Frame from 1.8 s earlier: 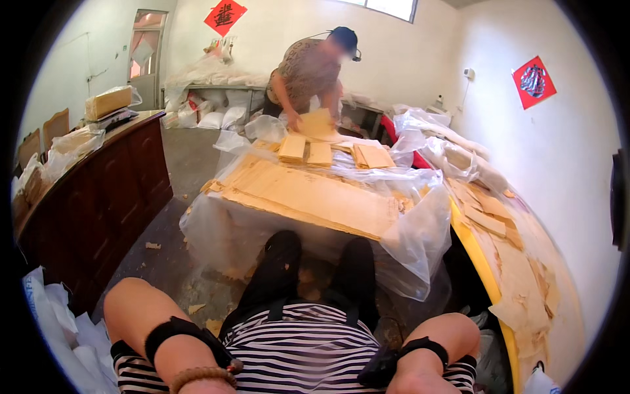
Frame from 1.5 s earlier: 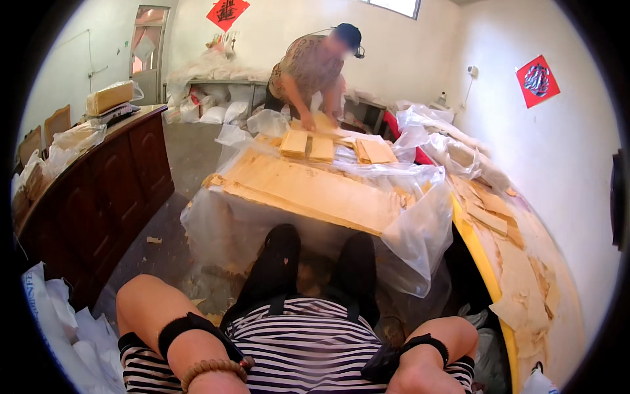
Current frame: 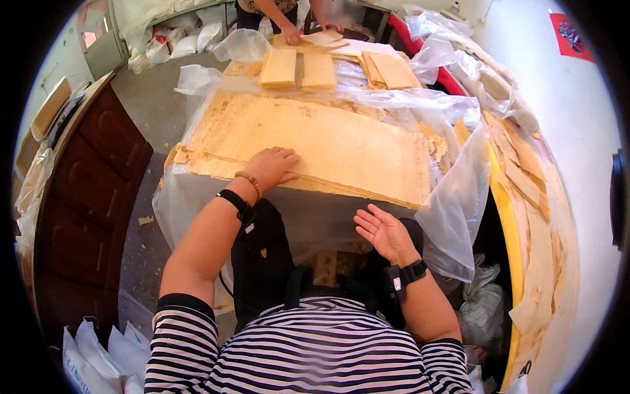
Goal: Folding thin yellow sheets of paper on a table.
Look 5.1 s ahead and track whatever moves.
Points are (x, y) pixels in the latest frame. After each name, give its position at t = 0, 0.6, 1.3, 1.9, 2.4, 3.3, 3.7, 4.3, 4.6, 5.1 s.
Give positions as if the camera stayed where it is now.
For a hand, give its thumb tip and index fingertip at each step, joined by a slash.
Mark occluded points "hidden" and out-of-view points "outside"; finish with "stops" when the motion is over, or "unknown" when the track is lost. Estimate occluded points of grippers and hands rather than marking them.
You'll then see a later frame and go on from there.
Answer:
thin yellow paper sheet: (310, 143) (322, 138) (316, 142) (312, 149) (319, 141) (329, 149) (336, 147) (326, 58) (336, 126) (312, 138)
stack of long yellow paper sheets: (310, 148) (320, 145) (315, 152) (314, 160) (325, 155) (319, 162) (316, 166) (308, 173) stops
left hand: (294, 172)/(298, 153) (289, 153)/(297, 142) (294, 174)/(303, 167) (273, 173)/(279, 164) (247, 141)/(251, 138) (323, 178)/(330, 155) (378, 189)/(376, 166) (315, 65)/(320, 62) (386, 165)/(394, 150) (319, 169)/(317, 161)
right hand: (377, 205)/(368, 202) (374, 195)/(364, 196) (394, 167)/(374, 168) (396, 180)/(402, 176) (409, 178)/(417, 172) (424, 192)/(418, 178) (408, 186)/(404, 183) (394, 193)/(383, 199) (407, 180)/(388, 166) (409, 150)/(405, 148)

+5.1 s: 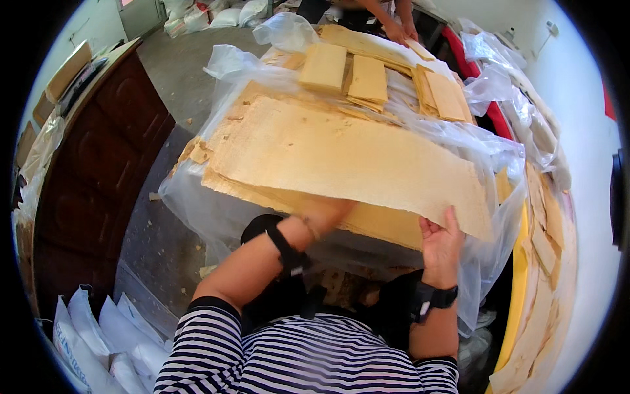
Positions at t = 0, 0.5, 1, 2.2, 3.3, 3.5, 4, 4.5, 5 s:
thin yellow paper sheet: (349, 163) (358, 167) (370, 176) (320, 161) (374, 189) (377, 187) (379, 187) (374, 183) (375, 180)
left hand: (350, 196)/(348, 186) (278, 135)/(281, 128) (263, 157)/(272, 155) (291, 204)/(302, 206) (282, 205)/(311, 185) (313, 204)/(329, 193) (338, 177)/(329, 167) (334, 182)/(322, 162) (335, 178)/(318, 152)
right hand: (450, 203)/(445, 197) (445, 224)/(440, 220) (446, 221)/(446, 214) (324, 199)/(311, 182) (402, 245)/(397, 230) (407, 239)/(404, 229) (415, 214)/(417, 205) (395, 223)/(398, 208) (384, 229)/(399, 205)

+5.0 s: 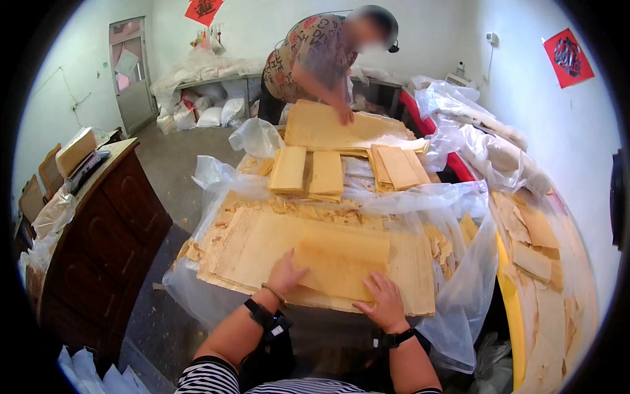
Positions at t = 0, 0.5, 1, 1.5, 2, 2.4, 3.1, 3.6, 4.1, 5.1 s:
thin yellow paper sheet: (342, 261) (339, 259) (341, 259) (338, 262) (342, 275) (341, 275) (340, 271) (338, 269) (335, 273) (365, 225)
left hand: (307, 266)/(291, 246) (300, 259)/(288, 242) (318, 295)/(325, 271) (308, 280)/(318, 272) (286, 282)/(298, 277) (296, 273)/(297, 274) (299, 270)/(289, 244) (348, 306)/(352, 271) (330, 300)/(329, 264) (336, 247)/(339, 243)
right hand: (357, 300)/(366, 277) (356, 297)/(365, 274) (356, 300)/(365, 278) (371, 298)/(372, 278) (372, 292)/(372, 284) (375, 289)/(374, 282) (372, 281)/(381, 281) (368, 280)/(384, 270) (344, 291)/(354, 266) (383, 247)/(372, 239)

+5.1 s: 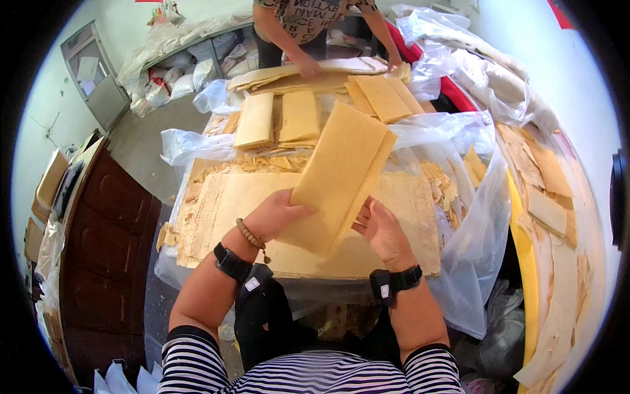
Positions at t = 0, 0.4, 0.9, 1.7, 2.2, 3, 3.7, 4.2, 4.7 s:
thin yellow paper sheet: (340, 177) (354, 201) (344, 225) (378, 215) (374, 221) (293, 118) (298, 116) stops
thin yellow paper sheet: (300, 251) (300, 251) (300, 251) (300, 251) (300, 251) (300, 251) (300, 251) (332, 225) (313, 224)
left hand: (314, 205)/(319, 197) (339, 227)/(345, 219) (338, 191)/(340, 174) (262, 225)/(249, 203) (336, 240)/(337, 232) (284, 126)/(273, 131) (373, 270)/(379, 238) (369, 251)/(374, 239) (368, 287)/(378, 274)
right hand: (372, 198)/(360, 188) (359, 194)/(352, 189) (359, 200)/(352, 192) (408, 190)/(405, 182) (395, 197)/(389, 190) (400, 193)/(384, 190) (450, 275)/(435, 271) (423, 281)/(408, 273) (393, 230)/(381, 231)

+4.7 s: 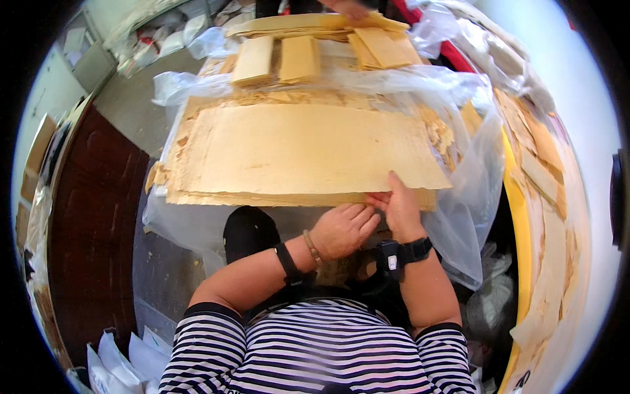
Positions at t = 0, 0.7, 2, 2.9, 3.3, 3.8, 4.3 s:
thin yellow paper sheet: (313, 151) (302, 133) (329, 156) (328, 143) (328, 138) (322, 141) (323, 146)
left hand: (366, 222)/(377, 208) (274, 155)/(274, 140) (218, 149)/(222, 144) (322, 179)/(328, 162) (301, 147)/(304, 140) (292, 143)/(287, 150) (286, 146)/(277, 148)
right hand: (391, 166)/(378, 168) (429, 140)/(419, 138) (434, 187)/(425, 182) (378, 183)/(388, 150) (328, 171)/(332, 143) (315, 172)/(322, 146) (342, 156)/(352, 135)

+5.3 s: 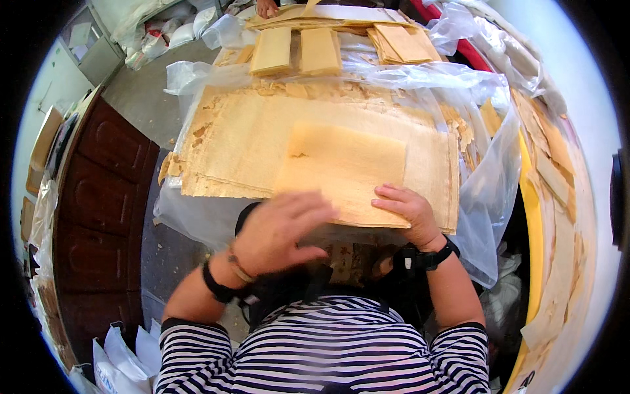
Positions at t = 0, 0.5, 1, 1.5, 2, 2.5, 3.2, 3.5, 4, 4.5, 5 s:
thin yellow paper sheet: (343, 175) (349, 176) (353, 171) (349, 169) (347, 84) (318, 52) stops
thin yellow paper sheet: (261, 143) (261, 143) (261, 143) (261, 143) (261, 143) (261, 143) (261, 143) (402, 163) (369, 155) (340, 104) (313, 155)
left hand: (322, 246)/(334, 211) (299, 196)/(305, 184) (317, 168)/(300, 139) (348, 201)/(347, 158) (304, 107)/(305, 100) (301, 59)/(287, 56) (393, 213)/(400, 183) (393, 199)/(403, 182) (393, 220)/(403, 206) (275, 126)/(290, 120) (193, 170)/(220, 147)
right hand: (386, 214)/(377, 198) (397, 199)/(393, 189) (389, 162)/(397, 171) (365, 182)/(371, 151) (432, 152)/(425, 142) (426, 153)/(419, 146) (475, 233)/(458, 223) (453, 230)/(438, 219) (437, 168)/(424, 165) (508, 128)/(493, 123) (442, 187)/(438, 180)

